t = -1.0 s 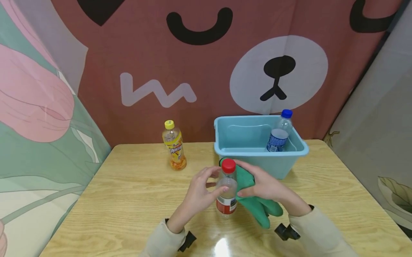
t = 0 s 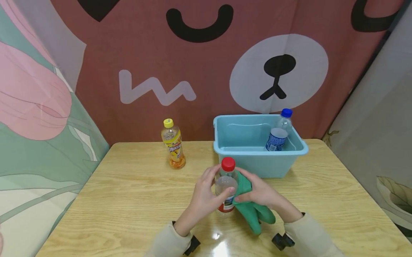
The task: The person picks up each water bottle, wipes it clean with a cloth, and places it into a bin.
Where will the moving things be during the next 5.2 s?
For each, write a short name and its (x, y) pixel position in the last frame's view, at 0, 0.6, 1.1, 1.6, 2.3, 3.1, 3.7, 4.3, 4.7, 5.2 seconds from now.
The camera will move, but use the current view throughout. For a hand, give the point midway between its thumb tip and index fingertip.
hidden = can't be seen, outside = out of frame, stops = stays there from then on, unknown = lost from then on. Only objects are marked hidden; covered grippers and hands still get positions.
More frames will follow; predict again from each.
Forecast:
green cloth with black trim: (250, 203) (253, 205) (257, 201) (255, 194) (254, 193) (255, 204) (269, 203) (291, 204) (290, 212) (280, 216)
right hand: (234, 182) (236, 185) (240, 179) (239, 176) (235, 176) (237, 185) (253, 186) (274, 188) (271, 195) (261, 202)

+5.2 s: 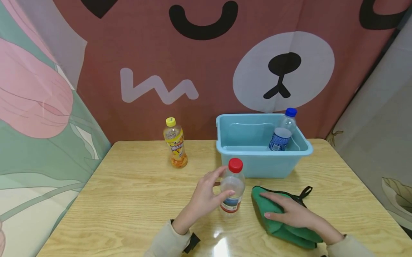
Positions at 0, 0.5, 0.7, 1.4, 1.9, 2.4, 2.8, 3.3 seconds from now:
clear water bottle with red cap: (233, 187) (233, 187) (233, 187) (235, 189) (239, 177) (246, 151) (252, 126) (257, 110)
left hand: (233, 179) (234, 179) (234, 179) (235, 179) (237, 170) (243, 142) (248, 118) (256, 100)
right hand: (265, 203) (282, 187) (292, 177) (314, 149) (309, 147) stops

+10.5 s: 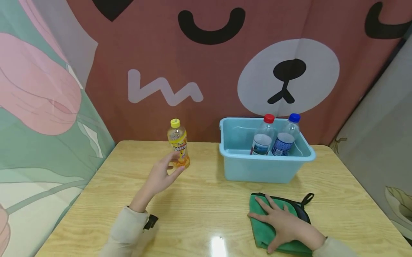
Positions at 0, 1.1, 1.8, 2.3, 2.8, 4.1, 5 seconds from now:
green cloth with black trim: (281, 223) (284, 224) (283, 219) (283, 219) (281, 215) (258, 197) (248, 196)
yellow-capped bottle with orange and yellow label: (178, 144) (178, 144) (179, 148) (180, 151) (185, 159) (218, 192) (228, 197)
left hand: (184, 161) (173, 134) (180, 134) (181, 138) (187, 145) (222, 180) (233, 188)
right hand: (258, 231) (272, 214) (282, 208) (283, 206) (284, 200) (261, 187) (242, 185)

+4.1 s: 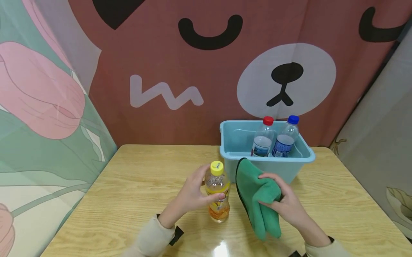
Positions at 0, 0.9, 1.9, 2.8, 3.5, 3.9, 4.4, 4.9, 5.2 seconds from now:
green cloth with black trim: (258, 197) (248, 196) (249, 200) (251, 210) (253, 197) (251, 198) (250, 209) (249, 217) (250, 219)
yellow-capped bottle with orange and yellow label: (218, 192) (228, 197) stops
left hand: (222, 181) (233, 189) (235, 189) (236, 184) stops
right hand: (261, 188) (242, 186) (241, 190) (244, 194) (251, 184) (244, 184) (241, 193) (239, 197) (241, 199)

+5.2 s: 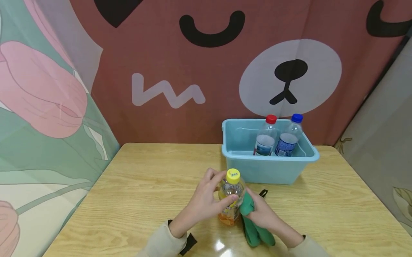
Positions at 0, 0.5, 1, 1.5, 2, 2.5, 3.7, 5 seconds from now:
green cloth with black trim: (252, 219) (257, 206) (254, 197) (252, 197) (251, 204) (251, 213) (260, 202) (253, 196)
right hand: (243, 199) (253, 191) (251, 183) (245, 184) (244, 189) (242, 195) (258, 189) (248, 183)

